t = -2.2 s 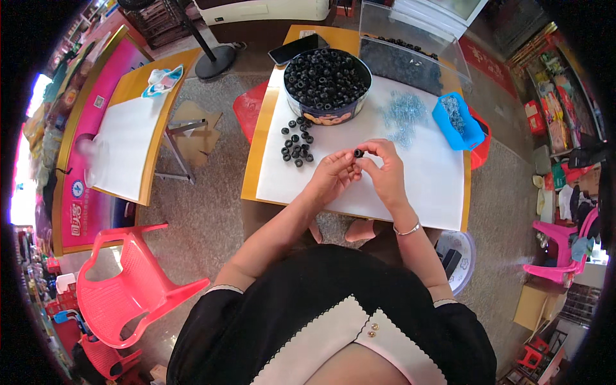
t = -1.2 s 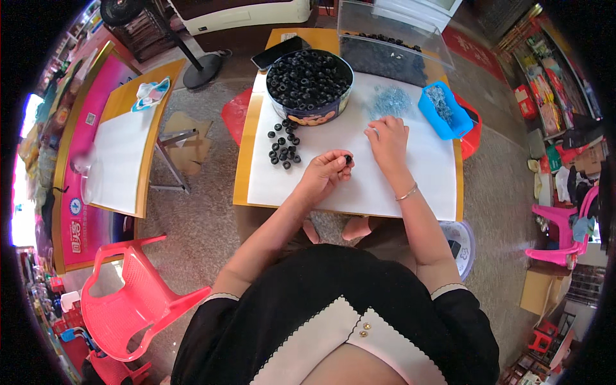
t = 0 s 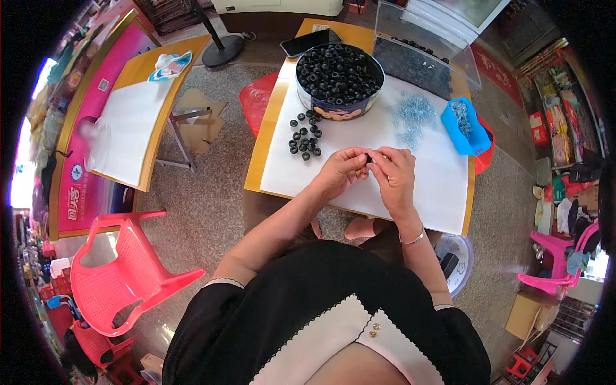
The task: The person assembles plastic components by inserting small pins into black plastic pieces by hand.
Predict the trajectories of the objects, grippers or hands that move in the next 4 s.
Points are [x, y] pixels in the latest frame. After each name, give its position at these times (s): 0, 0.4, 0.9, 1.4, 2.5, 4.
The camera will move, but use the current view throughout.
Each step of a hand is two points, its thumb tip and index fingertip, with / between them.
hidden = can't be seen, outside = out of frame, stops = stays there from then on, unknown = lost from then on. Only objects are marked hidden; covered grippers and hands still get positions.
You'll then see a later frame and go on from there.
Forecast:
small black plastic cap: hidden hidden hidden [374, 147] [373, 160] hidden
left hand: [363, 156]/[370, 153] [365, 157]/[371, 156] [367, 157]/[374, 156] [358, 149]/[366, 150] [365, 159]/[369, 153] [367, 162]/[358, 132]
right hand: [374, 165]/[370, 153] [361, 88]/[359, 88] [354, 88]/[354, 85] [380, 151]/[378, 143] [374, 165]/[376, 159] [374, 168]/[365, 159]

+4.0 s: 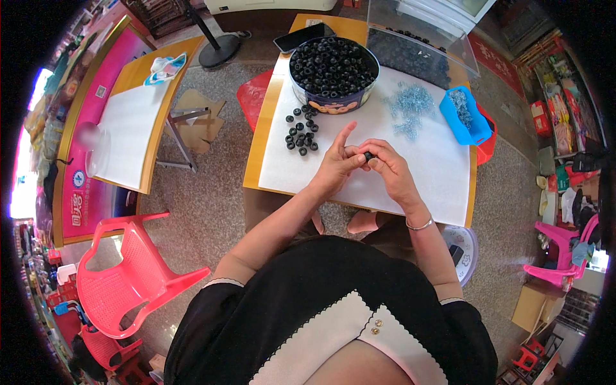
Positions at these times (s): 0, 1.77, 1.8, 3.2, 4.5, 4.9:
black plastic ring piece: [369, 156] [362, 149] [362, 151] [359, 118] hidden hidden
left hand: [365, 156]/[355, 126] [357, 148]/[358, 132] [357, 147]/[357, 131] [353, 139]/[364, 136] [360, 149]/[370, 148] [353, 149]/[360, 146]
right hand: [372, 162]/[363, 152] [367, 154]/[359, 147] [366, 154]/[359, 147] [362, 126]/[360, 116] [371, 160]/[373, 146] [407, 153]/[409, 146]

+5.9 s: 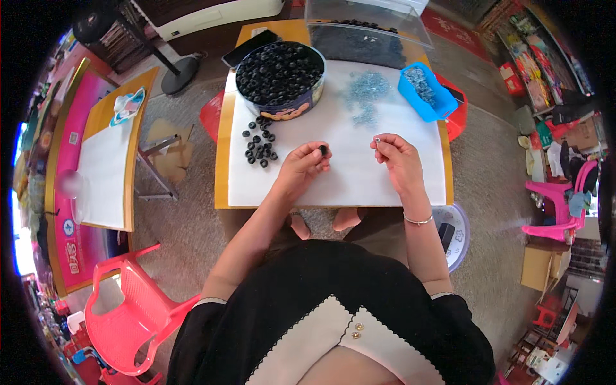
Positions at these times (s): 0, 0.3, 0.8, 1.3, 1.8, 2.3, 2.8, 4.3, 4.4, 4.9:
small pin: [377, 141] [344, 150] hidden hidden hidden hidden hidden hidden hidden hidden
small black plastic cap: hidden hidden hidden hidden hidden [320, 110] [327, 145] hidden hidden hidden
left hand: [318, 150]/[326, 146] [322, 152]/[332, 145] [328, 156]/[334, 147] [323, 150]/[331, 146] [329, 152]/[336, 147] [313, 144]/[322, 139] [316, 148]/[322, 142] [326, 158]/[320, 127] stops
right hand: [382, 142]/[375, 140] [352, 152]/[347, 151] [340, 156]/[344, 156] [339, 104]/[340, 105] [289, 92]/[286, 89] [325, 112]/[316, 105] [333, 147]/[330, 143] [334, 163]/[328, 153] [334, 162]/[329, 153] [328, 158]/[320, 151]

